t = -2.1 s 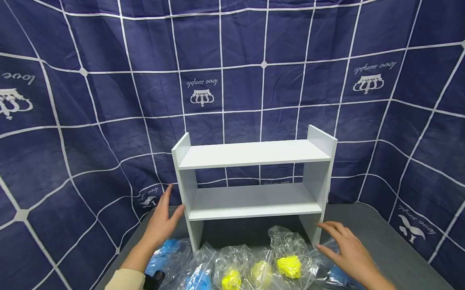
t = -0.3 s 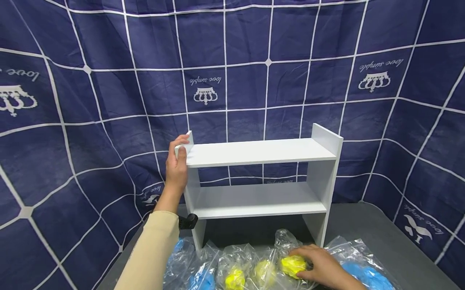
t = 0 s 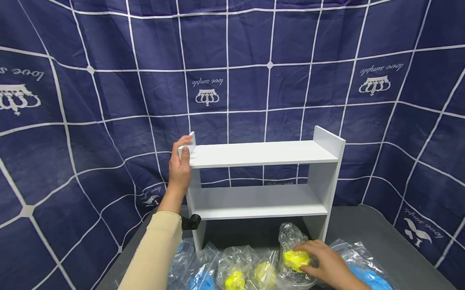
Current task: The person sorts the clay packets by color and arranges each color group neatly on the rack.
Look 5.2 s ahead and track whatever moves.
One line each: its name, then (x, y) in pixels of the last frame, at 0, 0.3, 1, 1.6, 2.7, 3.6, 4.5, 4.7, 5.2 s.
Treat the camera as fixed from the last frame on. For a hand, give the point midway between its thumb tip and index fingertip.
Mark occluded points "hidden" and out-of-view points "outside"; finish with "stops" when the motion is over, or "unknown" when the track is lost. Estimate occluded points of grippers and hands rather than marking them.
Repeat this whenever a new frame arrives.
yellow clay in clear bag: (296, 259) (300, 249) (299, 224) (302, 146) (297, 146) (300, 148) stops
right hand: (296, 265) (301, 255) (305, 224) (306, 144) (299, 138) (281, 213) (269, 266) (267, 268) (265, 271)

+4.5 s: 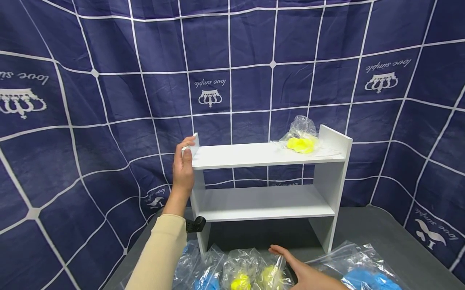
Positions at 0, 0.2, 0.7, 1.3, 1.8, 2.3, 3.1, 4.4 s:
pale yellow clay in clear bag: (272, 276) (272, 276) (271, 278) (278, 275) (283, 261) (282, 226) (278, 149) (270, 143)
right hand: (274, 269) (272, 271) (270, 274) (276, 274) (283, 261) (285, 225) (285, 145) (272, 133)

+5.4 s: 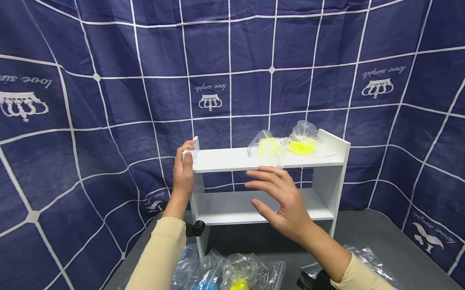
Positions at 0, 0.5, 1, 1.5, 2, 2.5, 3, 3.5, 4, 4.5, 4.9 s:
yellow clay in clear bag: (239, 284) (239, 284) (239, 284) (239, 285) (239, 285) (241, 286) (241, 282) (243, 257) (242, 211) (238, 168) (235, 132)
right hand: (247, 193) (236, 244) (232, 275) outside outside outside (237, 289) (241, 258) (244, 210) (239, 165) (237, 129)

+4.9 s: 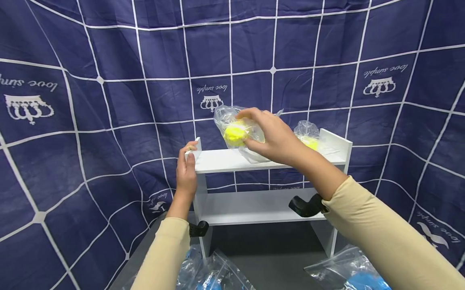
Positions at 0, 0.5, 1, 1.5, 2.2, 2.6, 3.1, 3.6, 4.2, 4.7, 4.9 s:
yellow clay in clear bag: (235, 133) (234, 142) (232, 151) stops
right hand: (238, 129) (234, 139) (231, 146) (232, 142) (270, 159) (320, 193) (349, 231) (367, 271) (369, 285) (368, 289) (368, 289)

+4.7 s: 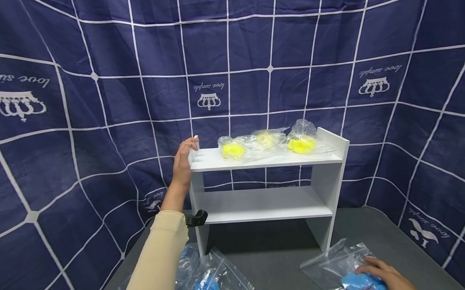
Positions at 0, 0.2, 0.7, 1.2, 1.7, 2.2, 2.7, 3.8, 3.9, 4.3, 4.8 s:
blue clay in clear bag: (357, 280) (355, 279) (352, 269) (341, 253) (327, 228) (314, 199) (308, 197) (304, 203) stops
right hand: (362, 284) (363, 285) (358, 274) (349, 255) (335, 231) (322, 202) (312, 197) (309, 198) (310, 199) (326, 208) (344, 230)

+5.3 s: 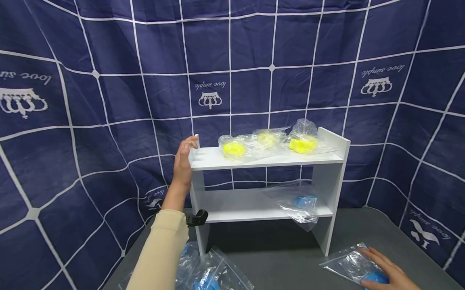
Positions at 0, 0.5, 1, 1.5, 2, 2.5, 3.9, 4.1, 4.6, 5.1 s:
blue clay in clear bag: (376, 279) (376, 282) (375, 283) (355, 283) (329, 279) (308, 245) (298, 202) stops
right hand: (362, 267) (368, 285) (369, 287) outside (324, 281) (303, 247) (293, 202) (292, 203) (305, 191) (342, 134)

